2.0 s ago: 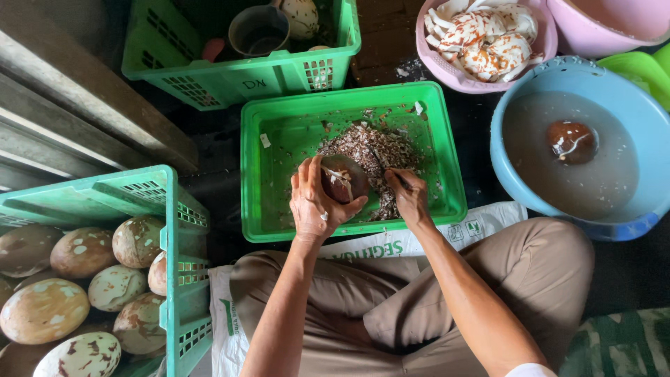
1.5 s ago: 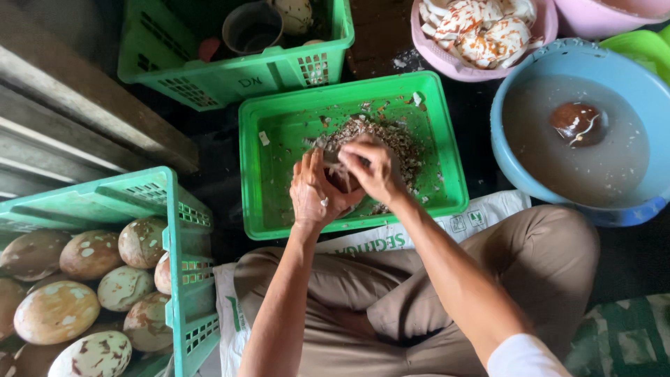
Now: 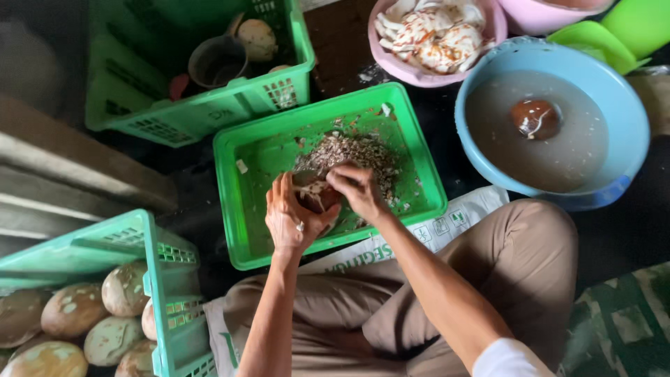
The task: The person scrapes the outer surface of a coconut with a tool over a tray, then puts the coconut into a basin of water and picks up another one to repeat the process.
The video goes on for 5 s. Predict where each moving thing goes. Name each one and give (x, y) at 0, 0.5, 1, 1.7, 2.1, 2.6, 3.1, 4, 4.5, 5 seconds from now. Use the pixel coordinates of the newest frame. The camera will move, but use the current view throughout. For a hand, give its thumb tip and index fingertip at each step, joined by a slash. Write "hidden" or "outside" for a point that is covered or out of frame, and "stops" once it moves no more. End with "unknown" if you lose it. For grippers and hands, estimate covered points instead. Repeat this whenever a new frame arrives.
partly scraped brown and white coconut: (317, 199) (316, 200) (305, 197) (310, 194) (305, 187) (310, 193) (308, 187) (316, 193) (310, 192) (307, 199)
dark metal scraping knife: (317, 176) (328, 180) (294, 197) (278, 176) (279, 172) (287, 172) (290, 164) (333, 169) (285, 171) (284, 183)
left hand: (337, 213)/(295, 175) (332, 231)/(303, 175) (330, 208)/(286, 177) (334, 208)/(289, 178) (328, 203)/(289, 175) (331, 207)/(292, 179) (331, 204)/(289, 178) (333, 223)/(293, 167) (338, 210)/(297, 173) (331, 206)/(293, 173)
right hand: (329, 181)/(324, 179) (338, 185)/(335, 188) (312, 198)/(309, 196) (288, 179)/(289, 178) (298, 180)/(295, 177) (301, 182)/(299, 180) (304, 180)/(302, 177) (344, 177)/(341, 181) (303, 174)/(301, 173) (303, 181)/(300, 180)

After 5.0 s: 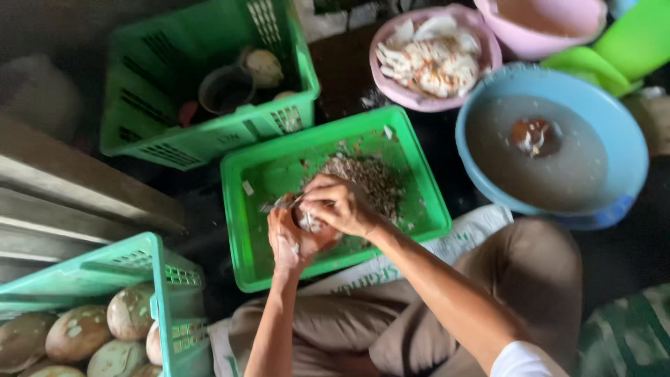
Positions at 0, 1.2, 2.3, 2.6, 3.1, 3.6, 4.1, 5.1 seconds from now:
partly scraped brown and white coconut: (312, 218) (324, 210) (325, 204) (318, 220) (320, 216) (322, 204) (318, 205) (319, 217)
dark metal scraping knife: (289, 202) (331, 187) (350, 177) (296, 216) (301, 194) (346, 180) (304, 179) (306, 196)
left hand: (336, 224)/(298, 192) (343, 236)/(305, 184) (343, 234)/(296, 192) (341, 235)/(309, 188) (344, 230)/(308, 186) (343, 238)/(299, 185) (341, 228)/(302, 189) (343, 233)/(305, 191)
right hand: (308, 201)/(305, 199) (332, 194)/(330, 194) (348, 190)/(345, 191) (317, 204)/(317, 204) (321, 192)/(320, 190) (344, 192)/(344, 200) (316, 197)/(316, 200) (317, 196)/(319, 195)

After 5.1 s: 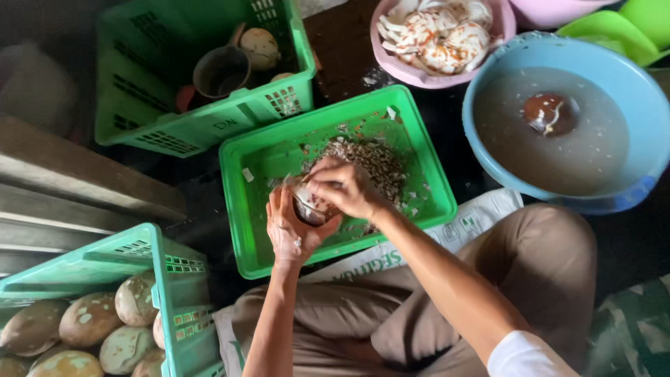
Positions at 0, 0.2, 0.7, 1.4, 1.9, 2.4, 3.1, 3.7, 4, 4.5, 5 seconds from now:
partly scraped brown and white coconut: (312, 202) (315, 195) (311, 197) (315, 194) (316, 195) (314, 184) (315, 189) (311, 202) (309, 198) (312, 197) (315, 198)
dark metal scraping knife: (297, 181) (310, 168) (311, 174) (313, 164) (362, 167) (304, 152) (364, 162) (345, 172) (349, 171) (346, 172) (356, 165)
left hand: (338, 218)/(296, 176) (338, 215)/(296, 175) (334, 210)/(295, 183) (339, 215)/(293, 175) (341, 223)/(287, 169) (339, 214)/(298, 172) (343, 212)/(280, 175) (334, 229)/(274, 161) (336, 224)/(286, 170) (340, 224)/(295, 166) (329, 222)/(297, 167)
right hand: (308, 180)/(311, 179) (311, 180)/(311, 181) (313, 180)/(313, 179) (314, 172)/(315, 174) (359, 171)/(358, 168) (309, 168)/(309, 166) (368, 170)/(367, 173) (353, 179)/(351, 177) (352, 181)/(351, 180) (352, 178)/(350, 179) (360, 176)/(358, 176)

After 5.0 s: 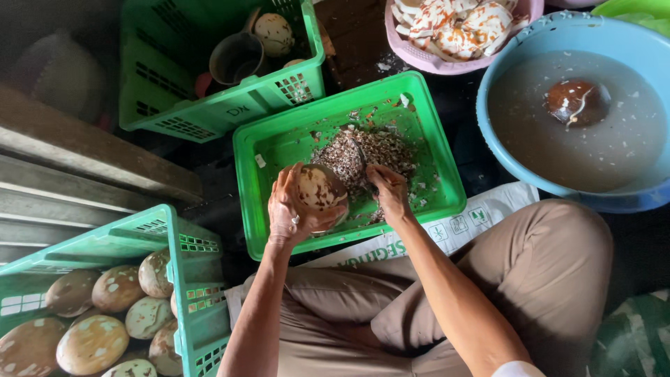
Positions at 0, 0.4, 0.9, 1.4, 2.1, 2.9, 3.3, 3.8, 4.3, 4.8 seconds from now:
dark metal scraping knife: (363, 160) (303, 169) (306, 148) (325, 158) (316, 172) (331, 168) (324, 172) (317, 184) (299, 185) (324, 166)
left hand: (332, 217)/(301, 163) (337, 212)/(301, 165) (332, 212)/(308, 169) (343, 211)/(306, 172) (349, 216)/(307, 164) (343, 213)/(306, 168) (342, 211)/(305, 172) (344, 213)/(300, 168) (340, 210)/(296, 173) (343, 215)/(295, 176)
right hand: (367, 171)/(365, 171) (320, 174)/(316, 173) (312, 170)/(313, 167) (322, 170)/(322, 170) (326, 175)/(325, 174) (336, 173)/(334, 181) (326, 174)/(322, 175) (327, 180)/(327, 182) (317, 188)/(313, 187) (329, 170)/(327, 170)

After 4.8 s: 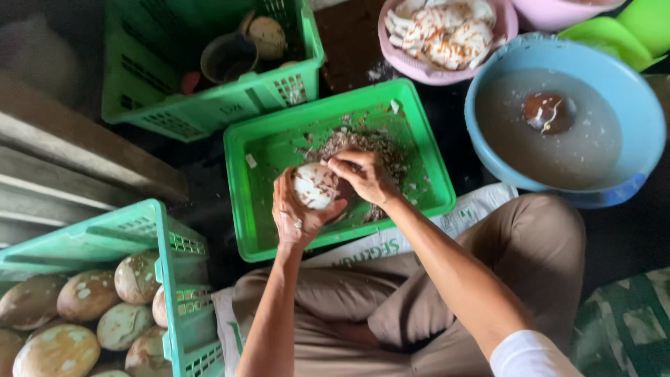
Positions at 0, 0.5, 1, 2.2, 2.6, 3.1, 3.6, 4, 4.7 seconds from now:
partly scraped brown and white coconut: (316, 186) (328, 181) (322, 183) (319, 189) (318, 184) (319, 177) (325, 176) (325, 192) (330, 179)
dark metal scraping knife: (326, 159) (361, 166) (311, 167) (297, 186) (300, 165) (325, 146) (310, 164) (304, 183) (334, 152)
left hand: (343, 208)/(294, 169) (352, 197)/(309, 152) (342, 200)/(309, 159) (338, 194)/(306, 157) (345, 194)/(307, 159) (344, 193)/(299, 149) (352, 200)/(315, 157) (355, 203)/(316, 159) (358, 200)/(314, 154)
right hand: (331, 163)/(328, 162) (359, 172)/(356, 166) (325, 175)/(322, 172) (321, 176)/(319, 175) (315, 172)/(313, 172) (337, 150)/(334, 149) (326, 170)/(321, 168) (328, 173)/(324, 172) (345, 158)/(341, 156)

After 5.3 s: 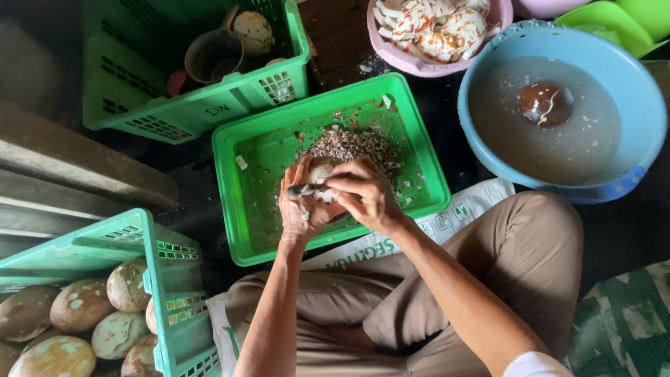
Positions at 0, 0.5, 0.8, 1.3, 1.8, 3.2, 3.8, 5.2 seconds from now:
dark metal scraping knife: (312, 188) (304, 197) (312, 165) (315, 155) (325, 153) (333, 153) (304, 185) (325, 164)
right hand: (335, 187)/(330, 183) (329, 187)/(327, 185) (327, 170)/(325, 168) (324, 169)/(322, 165) (332, 166)/(330, 166) (338, 164)/(335, 165) (329, 175)/(327, 172) (335, 166)/(335, 166)

